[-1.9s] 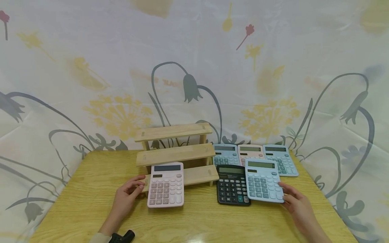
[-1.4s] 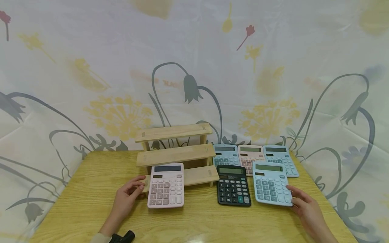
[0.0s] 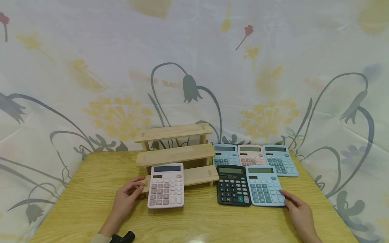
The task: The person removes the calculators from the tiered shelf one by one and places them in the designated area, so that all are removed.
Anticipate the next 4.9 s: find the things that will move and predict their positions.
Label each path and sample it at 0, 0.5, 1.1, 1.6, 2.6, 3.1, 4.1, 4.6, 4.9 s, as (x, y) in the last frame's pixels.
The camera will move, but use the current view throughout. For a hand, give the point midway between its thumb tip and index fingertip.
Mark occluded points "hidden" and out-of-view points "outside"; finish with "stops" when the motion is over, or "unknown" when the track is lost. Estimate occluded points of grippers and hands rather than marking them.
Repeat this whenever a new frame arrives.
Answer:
right hand: (285, 195) (283, 195) (283, 194) (287, 191) (253, 187) (237, 191) (209, 195) (197, 197) (190, 195)

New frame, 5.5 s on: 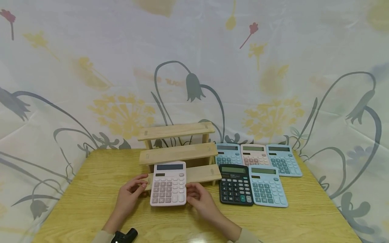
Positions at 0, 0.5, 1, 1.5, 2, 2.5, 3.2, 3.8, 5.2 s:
pale pink calculator: (168, 184) (168, 184) (169, 184) (174, 186) (182, 186) (189, 185) (201, 185) (215, 186) (265, 179)
right hand: (187, 191) (186, 190) (187, 190) (192, 189) (200, 189) (207, 188) (219, 187) (233, 188) (283, 185)

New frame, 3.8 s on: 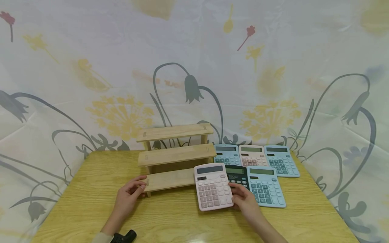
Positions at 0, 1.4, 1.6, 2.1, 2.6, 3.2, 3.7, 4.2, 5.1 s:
pale pink calculator: (213, 187) (263, 179) (272, 179) (288, 181) (297, 184) (300, 186) (298, 186) stops
right hand: (231, 189) (281, 185) (288, 184) (305, 188) (314, 191) (318, 192) (317, 191) (319, 192) (320, 193)

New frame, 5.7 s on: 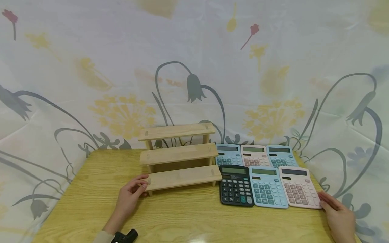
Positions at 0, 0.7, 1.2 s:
right hand: (323, 195) (323, 192) (306, 189)

